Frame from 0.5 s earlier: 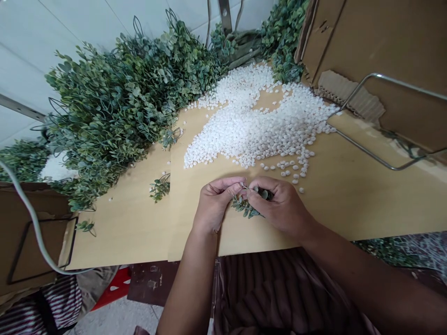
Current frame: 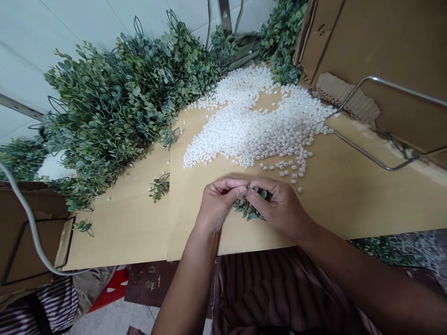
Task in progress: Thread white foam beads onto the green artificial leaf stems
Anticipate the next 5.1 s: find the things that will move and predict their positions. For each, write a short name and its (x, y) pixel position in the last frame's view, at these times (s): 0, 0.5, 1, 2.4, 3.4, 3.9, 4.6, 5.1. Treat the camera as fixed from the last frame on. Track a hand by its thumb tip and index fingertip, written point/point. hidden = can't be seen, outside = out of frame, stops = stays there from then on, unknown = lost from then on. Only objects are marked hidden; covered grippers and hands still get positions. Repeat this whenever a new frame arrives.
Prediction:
green artificial leaf sprig: (250, 204) (255, 197) (253, 195) (265, 192) (272, 194) (269, 201) (275, 195) (277, 196)
white foam bead: hidden hidden hidden (229, 178) (244, 188) (245, 187) stops
left hand: (252, 188)/(247, 183) (244, 198)/(244, 188) (239, 190)/(232, 190) (232, 178)/(230, 171) (251, 189)/(245, 185) (251, 188)/(245, 184) (252, 190)/(247, 185) (250, 185)/(246, 183)
right hand: (249, 192)/(253, 203) (250, 185)/(252, 194) (243, 200)/(245, 195) (252, 191)/(261, 204) (255, 190)/(258, 196) (256, 192)/(258, 200) (256, 190)/(259, 195) (258, 190)/(260, 194)

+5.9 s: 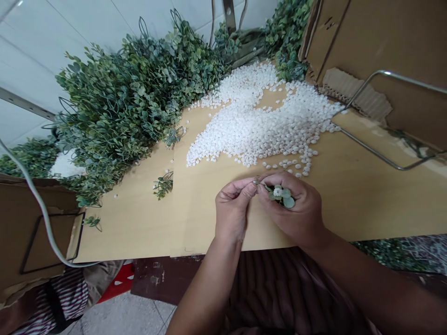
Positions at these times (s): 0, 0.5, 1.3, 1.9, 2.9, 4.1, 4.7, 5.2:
green artificial leaf sprig: (279, 195) (281, 208) (262, 214) (264, 225) (262, 228) (263, 228) hidden hidden
green artificial leaf sprig: (163, 185) (163, 185) (163, 185) (163, 185) (163, 185) (163, 185) (166, 181) (219, 195)
left hand: (258, 184)/(255, 182) (255, 183)/(260, 181) (263, 187)/(262, 186) (206, 162)/(213, 158) (251, 196)/(247, 189) (263, 197)/(260, 194) (160, 188)/(159, 185) (208, 193)/(207, 190)
right hand: (260, 188)/(262, 193) (259, 204)/(255, 204) (260, 197)/(255, 200) (257, 195)/(256, 206) (252, 198)/(254, 209) (256, 197)/(260, 212) unknown

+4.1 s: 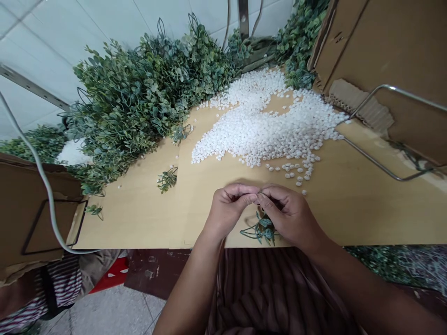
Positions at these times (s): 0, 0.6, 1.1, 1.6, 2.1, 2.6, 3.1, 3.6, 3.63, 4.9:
green artificial leaf sprig: (168, 180) (169, 176) (221, 192) (257, 197) (254, 198) (248, 193) (252, 197) (257, 196) (257, 196) (257, 201)
left hand: (264, 196)/(261, 193) (163, 182)/(162, 179) (211, 188)/(210, 186) (240, 184)/(243, 177) (248, 185)/(245, 180) (248, 186)/(244, 179) (252, 188)/(246, 185) (219, 166)/(220, 162) (218, 164)/(219, 159) (259, 189)/(250, 183)

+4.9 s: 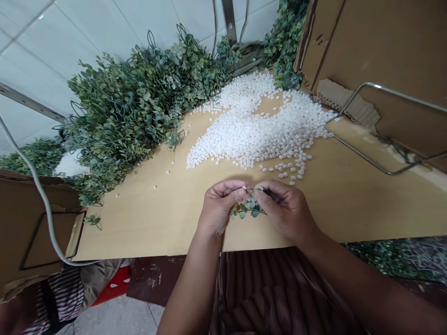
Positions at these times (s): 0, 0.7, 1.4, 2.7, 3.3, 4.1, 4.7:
green artificial leaf sprig: (250, 203) (249, 204) (250, 205) (253, 200) (259, 208) (257, 209) (260, 208)
left hand: (252, 191)/(244, 186) (253, 191)/(247, 186) (254, 193)/(248, 187) (235, 183)/(236, 177) (250, 196)/(249, 191) (215, 163)/(220, 162) (253, 192)/(249, 185)
right hand: (256, 192)/(254, 201) (257, 194)/(256, 205) (257, 194)/(256, 203) (261, 185)/(262, 195) (281, 188)/(281, 207) (258, 194)/(267, 208) (257, 195)/(251, 195)

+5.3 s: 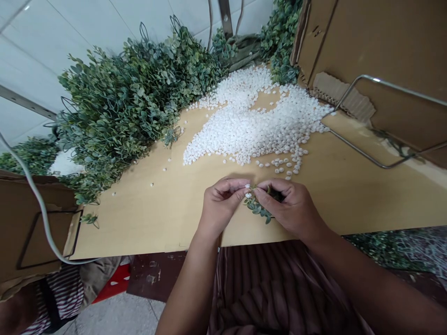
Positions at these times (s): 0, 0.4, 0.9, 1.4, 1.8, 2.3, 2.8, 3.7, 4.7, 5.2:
green artificial leaf sprig: (260, 204) (261, 204) (263, 207) (264, 209) (264, 209) (265, 209) (265, 197) (255, 217) (253, 205) (253, 204)
left hand: (254, 190)/(251, 184) (254, 190)/(254, 185) (252, 191)/(256, 186) (258, 190)/(255, 187) (258, 188)/(253, 185) (258, 187)/(255, 182) (248, 196)/(254, 186) (249, 191)/(260, 188) (230, 170)/(230, 168) (248, 187)/(245, 184)
right hand: (255, 191)/(256, 200) (257, 192)/(259, 202) (259, 192)/(262, 202) (257, 193)/(261, 204) (257, 191)/(259, 201) (259, 189)/(260, 199) (268, 181)/(265, 185) (251, 203)/(242, 192) (253, 191)/(255, 201) (249, 196)/(253, 204)

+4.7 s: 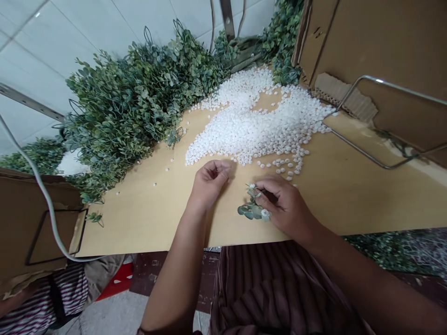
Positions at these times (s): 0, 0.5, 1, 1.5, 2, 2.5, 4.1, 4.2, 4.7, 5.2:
green artificial leaf sprig: (254, 205) (254, 204) (256, 205) (256, 205) (256, 209) (257, 211) (293, 234) hidden hidden hidden
green artificial leaf sprig: (173, 137) (173, 137) (173, 137) (173, 137) (173, 137) (173, 137) (173, 137) (173, 137) (173, 136) (185, 138)
left hand: (232, 170)/(232, 169) (249, 187)/(246, 184) (249, 188)/(246, 179) (251, 189)/(249, 183) (252, 190)/(250, 183) (251, 189)/(250, 183) (244, 189)/(248, 184) (223, 180)/(225, 175) (177, 141)/(172, 133) (183, 151)/(188, 144)
right hand: (254, 191)/(256, 201) (250, 195)/(254, 203) (256, 197)/(265, 206) (252, 197)/(260, 205) (249, 197)/(258, 206) (252, 199)/(260, 207) (266, 205)/(277, 215) unknown

